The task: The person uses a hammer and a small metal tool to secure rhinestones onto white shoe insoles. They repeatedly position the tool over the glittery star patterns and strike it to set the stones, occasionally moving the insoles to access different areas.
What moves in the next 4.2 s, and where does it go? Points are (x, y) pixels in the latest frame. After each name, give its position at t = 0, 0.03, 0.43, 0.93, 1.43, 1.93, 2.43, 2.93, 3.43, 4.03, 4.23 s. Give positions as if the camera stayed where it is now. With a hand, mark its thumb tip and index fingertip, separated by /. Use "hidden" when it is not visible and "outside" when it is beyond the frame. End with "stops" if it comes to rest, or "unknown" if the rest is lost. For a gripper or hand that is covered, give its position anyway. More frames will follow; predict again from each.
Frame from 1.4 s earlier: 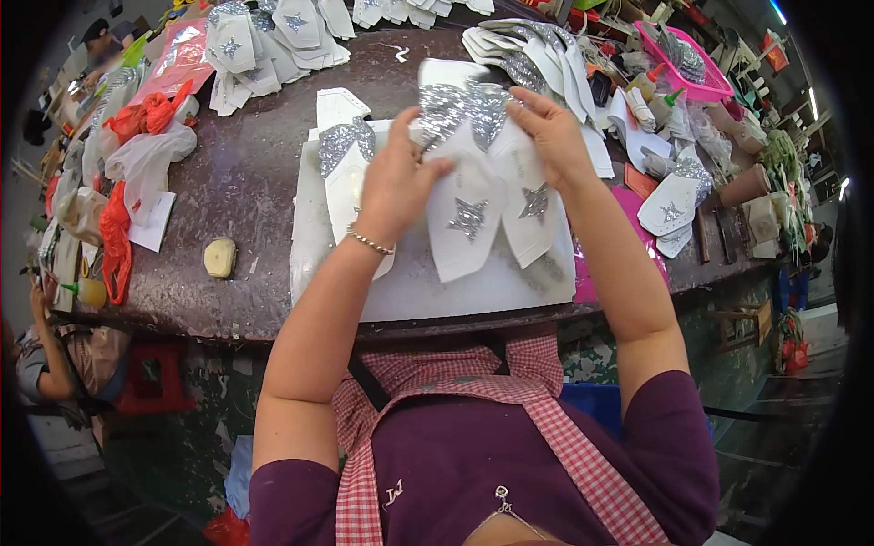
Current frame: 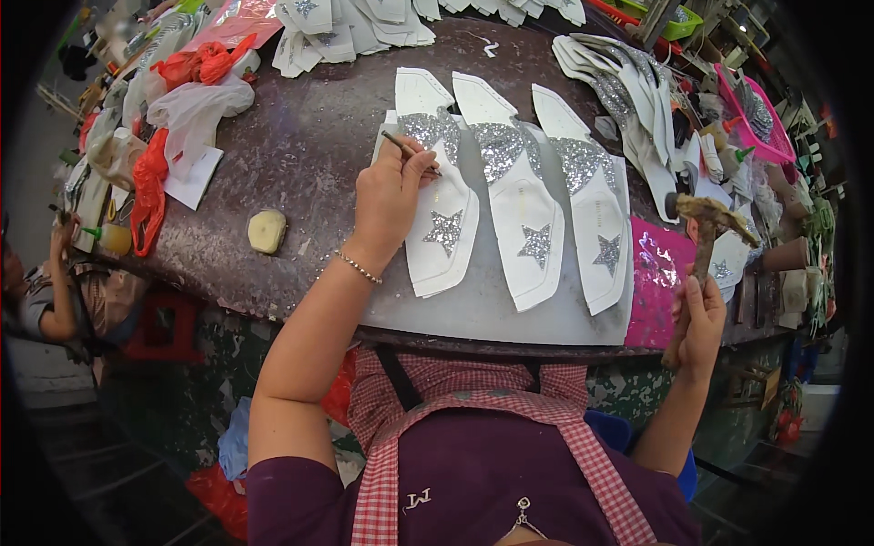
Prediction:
wooden-handled claw hammer: (705, 239) (704, 235) (581, 171) (555, 121) (580, 122) (571, 150) (592, 131) (613, 158) (658, 207) (775, 175) (630, 165)
thin metal punch: (408, 152) (409, 151) (440, 153) (424, 149) (438, 161) (431, 160) (441, 164) (433, 158) (508, 163) (537, 170) (537, 169)
left hand: (426, 151)/(424, 156) (427, 151)/(424, 157) (449, 164)/(438, 164) (441, 155)/(430, 168) (455, 172)/(435, 178) (451, 168)/(436, 178) (461, 177)/(441, 183) (451, 165)/(442, 175) (528, 171)/(508, 178) (543, 184)/(526, 180) (541, 184)/(525, 177)
right hand: (694, 280)/(684, 273) (694, 277)/(683, 268) (608, 228)/(607, 185) (580, 179)/(580, 125) (604, 187)/(602, 137) (598, 209)/(597, 163) (612, 200)/(609, 149) (631, 216)/(633, 169) (659, 265)/(663, 227) (746, 220)/(757, 169) (646, 214)/(650, 171)

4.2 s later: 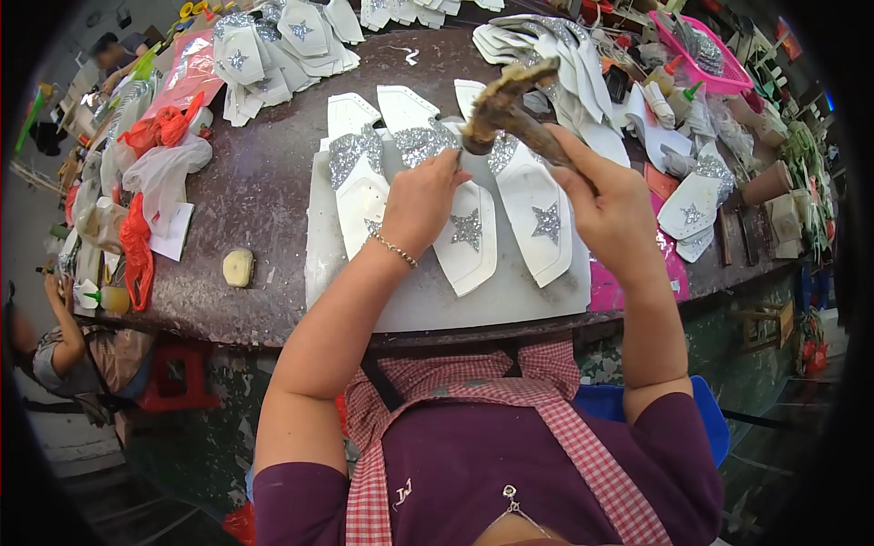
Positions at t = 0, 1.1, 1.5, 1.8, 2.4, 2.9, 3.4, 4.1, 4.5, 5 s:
wooden-handled claw hammer: (530, 131) (564, 136) (586, 132) (546, 141) (643, 187) (653, 142) (613, 137) (728, 151) (656, 174) (747, 166)
thin metal punch: (457, 161) (440, 162) (455, 170) (474, 175) (508, 148) (522, 160) (531, 156) (546, 164) (535, 165) (558, 171)
left hand: (464, 174)/(447, 171) (457, 168)/(449, 179) (467, 183)/(456, 182) (475, 185)/(464, 180) (518, 159)/(509, 159) (527, 173)/(521, 169) (533, 168)/(523, 166) (543, 178)/(533, 174) (543, 176)/(531, 178) (559, 188)/(545, 183)
right hand: (560, 175)/(553, 131) (584, 189)/(583, 144) (600, 185)/(601, 144) (586, 191)/(577, 144) (647, 228)/(650, 195) (661, 192)/(660, 155) (639, 183)/(635, 144) (713, 191)/(714, 148) (660, 214)/(665, 179) (723, 204)/(728, 160)

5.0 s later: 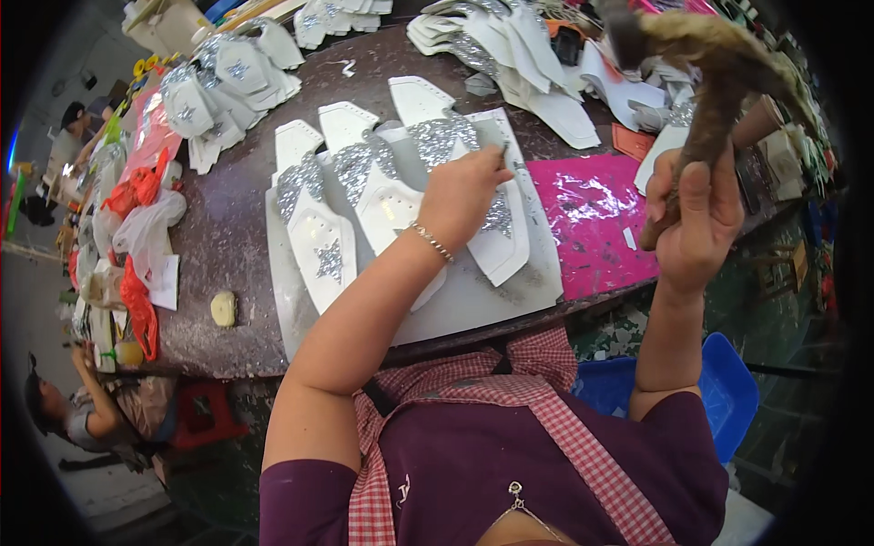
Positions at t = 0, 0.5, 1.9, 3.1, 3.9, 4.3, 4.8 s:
wooden-handled claw hammer: (713, 109) (585, 171) (531, 183) (524, 210) outside (411, 148) (450, 181)
thin metal punch: (501, 157) (311, 183) (260, 289) stops
thicker dark metal punch: hidden hidden (207, 285) (318, 205) (347, 199) (336, 199) (329, 214)
left hand: (508, 173)/(493, 171) (344, 187)/(352, 186) (215, 284)/(212, 276) (332, 207)/(331, 208) (357, 210)/(344, 209) (350, 206)/(335, 210) (342, 219)/(337, 221)
right hand: (688, 164)/(688, 106) (608, 218)/(603, 178) (554, 235)/(552, 192) (543, 260)/(540, 223) (521, 88)/(479, 22) (452, 195)/(442, 148) (478, 227)/(473, 188)

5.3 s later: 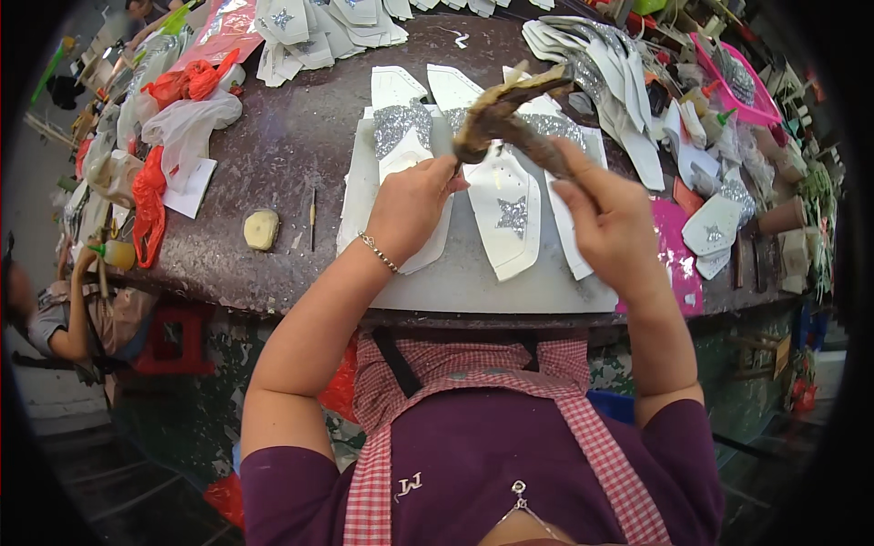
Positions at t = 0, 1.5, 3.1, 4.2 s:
wooden-handled claw hammer: (526, 136) (573, 161) (513, 172) (539, 180)
thicker dark metal punch: (455, 171) (427, 189) (452, 216) (432, 226)
left hand: (454, 179)/(442, 179) (437, 197)/(431, 198) (451, 225)/(438, 219) (438, 232)/(424, 231)
right hand: (571, 185)/(566, 149) (594, 215)/(594, 178) (560, 224)/(548, 179) (578, 229)/(572, 182)

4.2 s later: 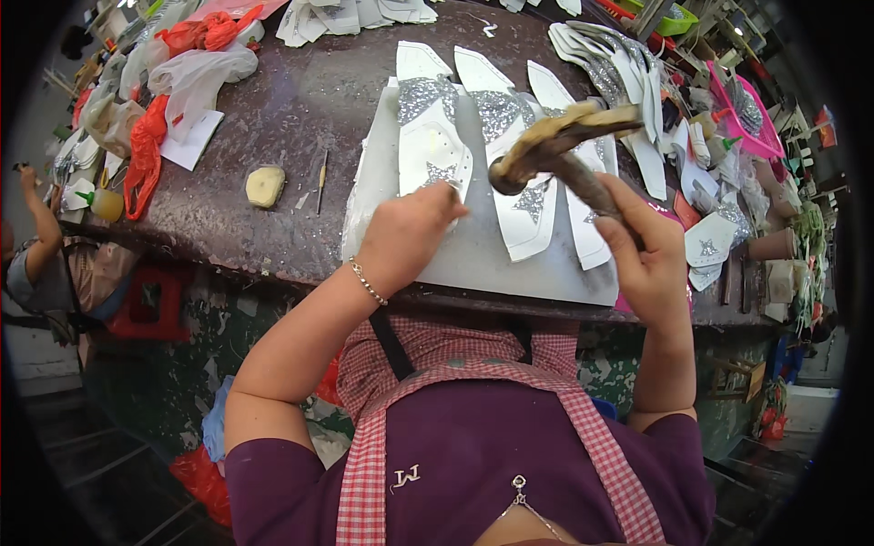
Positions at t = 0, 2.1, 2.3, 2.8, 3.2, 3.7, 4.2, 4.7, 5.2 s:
wooden-handled claw hammer: (572, 167) (669, 181) (788, 212) (669, 199) (795, 225) (668, 206) (797, 232) (665, 218) (788, 243)
thicker dark metal punch: (453, 199) (549, 155) (564, 170) (539, 166) (559, 181) (535, 177) (559, 190) (531, 187) (560, 206)
left hand: (458, 206)/(444, 203) (561, 171)/(540, 167) (570, 185)/(552, 173) (552, 179)/(533, 177) (566, 198)/(551, 186) (546, 190)/(534, 187) (566, 211)/(547, 199) (542, 201)/(530, 196) (564, 224)/(551, 211)
right hand: (604, 218)/(603, 173) (680, 229)/(685, 198) (752, 235)/(749, 191) (672, 245)/(676, 215) (765, 252)/(763, 201) (675, 252)/(681, 217) (758, 260)/(760, 221) (672, 262)/(677, 230) (754, 269)/(749, 219)

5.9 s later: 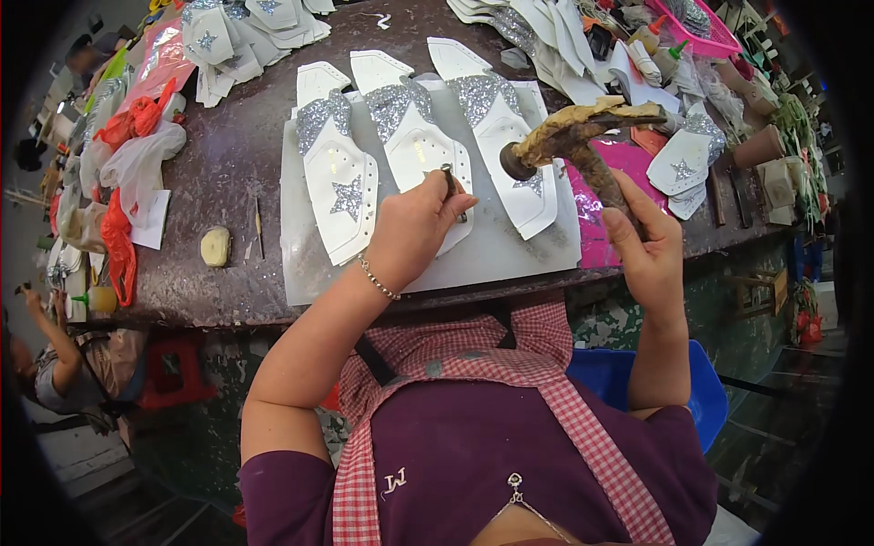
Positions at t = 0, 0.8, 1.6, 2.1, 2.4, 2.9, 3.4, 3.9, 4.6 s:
wooden-handled claw hammer: (587, 160) (619, 189) (638, 185) (668, 106) (664, 144) (769, 140) (687, 139) (652, 139) (671, 145)
thicker dark metal punch: (452, 187) (445, 159) (525, 116) (555, 125) (527, 115) (553, 135) (532, 134) (541, 140) (563, 166)
left hand: (468, 201)/(448, 199) (467, 165)/(456, 169) (533, 126)/(523, 128) (557, 139)/(546, 131) (541, 125)/(527, 129) (558, 148)/(541, 140) (544, 147)/(530, 146) (553, 153)/(536, 148) (560, 180)/(552, 168)
right hand: (607, 211)/(608, 172) (629, 229)/(631, 201) (646, 221)/(647, 194) (690, 156)/(688, 127) (672, 185)/(670, 160) (737, 167)/(736, 128) (696, 181)/(698, 145) (673, 183)/(674, 153) (697, 197)/(697, 161)

